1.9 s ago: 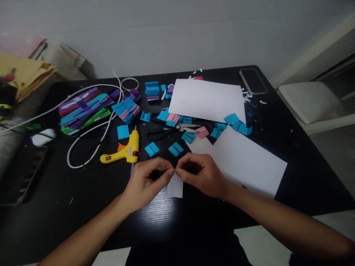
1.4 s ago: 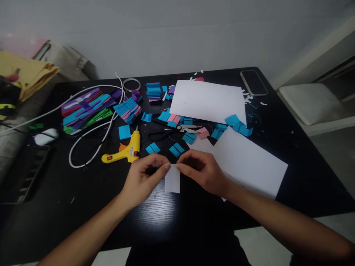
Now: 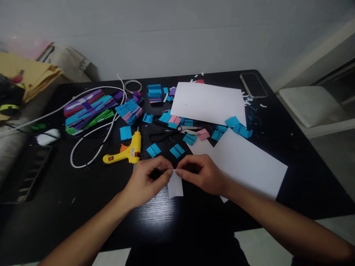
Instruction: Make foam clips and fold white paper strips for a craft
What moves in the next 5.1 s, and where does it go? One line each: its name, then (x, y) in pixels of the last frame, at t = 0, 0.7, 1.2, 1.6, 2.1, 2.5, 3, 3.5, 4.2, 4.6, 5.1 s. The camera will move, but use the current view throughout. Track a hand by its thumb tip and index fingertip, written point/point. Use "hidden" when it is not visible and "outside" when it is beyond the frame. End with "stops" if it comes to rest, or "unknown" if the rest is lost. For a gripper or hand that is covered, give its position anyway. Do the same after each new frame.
folded white paper strip: (175, 184) (178, 174) (179, 176) (178, 177) (174, 166) (176, 170) (174, 163) (176, 161) (175, 161) (175, 162) (178, 172)
left hand: (171, 169)/(172, 174) (161, 159)/(162, 159) (170, 170)/(175, 162) (170, 169)/(174, 163) (170, 163)/(170, 160) (170, 165)/(170, 163) (170, 163)/(164, 162) (172, 168)/(172, 164) (173, 168)/(172, 164) (172, 167)/(173, 166) (173, 167)/(174, 167)
right hand: (175, 173)/(176, 174) (180, 162)/(182, 164) (177, 162)/(176, 163) (177, 164)/(176, 163) (178, 166)/(177, 162) (180, 165)/(178, 165) (182, 167)/(183, 164) (178, 169)/(176, 164) (178, 168)/(177, 163) (180, 166)/(177, 164) (178, 166)/(179, 166)

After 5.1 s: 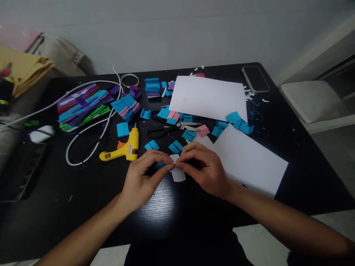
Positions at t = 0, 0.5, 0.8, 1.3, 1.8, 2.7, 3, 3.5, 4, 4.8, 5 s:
folded white paper strip: (177, 169) (175, 181) (175, 180) (175, 175) (179, 174) (178, 171) (178, 173) (176, 173) stops
left hand: (172, 165)/(172, 165) (170, 167)/(172, 167) (171, 165)/(171, 168) (165, 158)/(164, 161) (170, 166)/(170, 158) (172, 168)/(176, 162) (171, 168)/(174, 164) (170, 167)/(172, 164) (168, 165)/(171, 161) (173, 165)/(174, 159) (172, 165)/(174, 168)
right hand: (177, 163)/(177, 163) (180, 166)/(181, 167) (180, 165)/(180, 163) (181, 171)/(176, 158) (178, 166)/(177, 161) (176, 165)/(177, 160) stops

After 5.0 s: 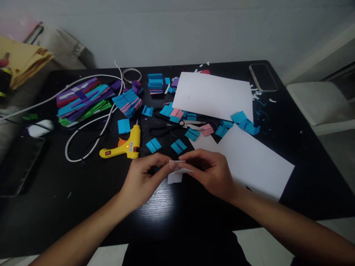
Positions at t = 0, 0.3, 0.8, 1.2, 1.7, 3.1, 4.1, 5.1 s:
folded white paper strip: (176, 172) (176, 173) (178, 178) (177, 177) (177, 178) (179, 177) (174, 163) (178, 176)
left hand: (174, 165)/(176, 168) (173, 164)/(174, 168) (176, 167)/(176, 168) (174, 167)/(171, 174) (174, 167)/(172, 173) (171, 170)/(170, 175) (170, 161)/(169, 167) (174, 165)/(173, 166)
right hand: (178, 166)/(179, 159) (177, 169)/(178, 161) (176, 173)/(178, 165) (178, 170)/(174, 162) (177, 170)/(173, 163) (177, 174)/(179, 172) (181, 169)/(181, 151) (177, 167)/(179, 163)

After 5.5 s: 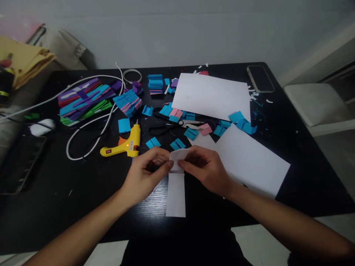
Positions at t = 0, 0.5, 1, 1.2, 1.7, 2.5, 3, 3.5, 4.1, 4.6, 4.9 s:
folded white paper strip: (176, 180) (177, 182) (175, 180) (174, 178) (173, 177) (176, 168) (168, 165) (176, 164) (177, 169) stops
left hand: (173, 162)/(172, 161) (170, 162)/(172, 162) (166, 165)/(172, 160) (171, 164)/(173, 160) (170, 158)/(172, 160) (172, 163)/(174, 159) (162, 157)/(166, 156) (169, 162)/(175, 159) (175, 161)/(175, 161) stops
right hand: (177, 164)/(178, 160) (181, 161)/(177, 160) (176, 165)/(176, 162) (177, 165)/(176, 162) (183, 165)/(177, 158) (179, 162)/(178, 159) (188, 153)/(187, 155) (180, 161)/(183, 155) (175, 163)/(178, 159) stops

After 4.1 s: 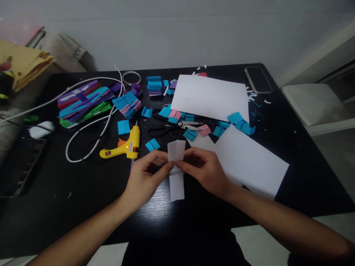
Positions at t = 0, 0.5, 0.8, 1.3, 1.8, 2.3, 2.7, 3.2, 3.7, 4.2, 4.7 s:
folded white paper strip: (176, 170) (177, 171) (176, 172) (179, 173) (178, 174) (175, 172) (176, 174) (178, 183) (173, 179) (174, 178) (175, 176)
right hand: (174, 164)/(177, 161) (175, 162)/(178, 163) (176, 162)/(178, 163) (176, 163)/(177, 161) (175, 163)/(177, 161) (175, 164)/(178, 162) (176, 162)/(180, 162) (183, 159)/(178, 159) (176, 165)/(176, 164) (176, 164)/(177, 164) (178, 161)/(178, 161)

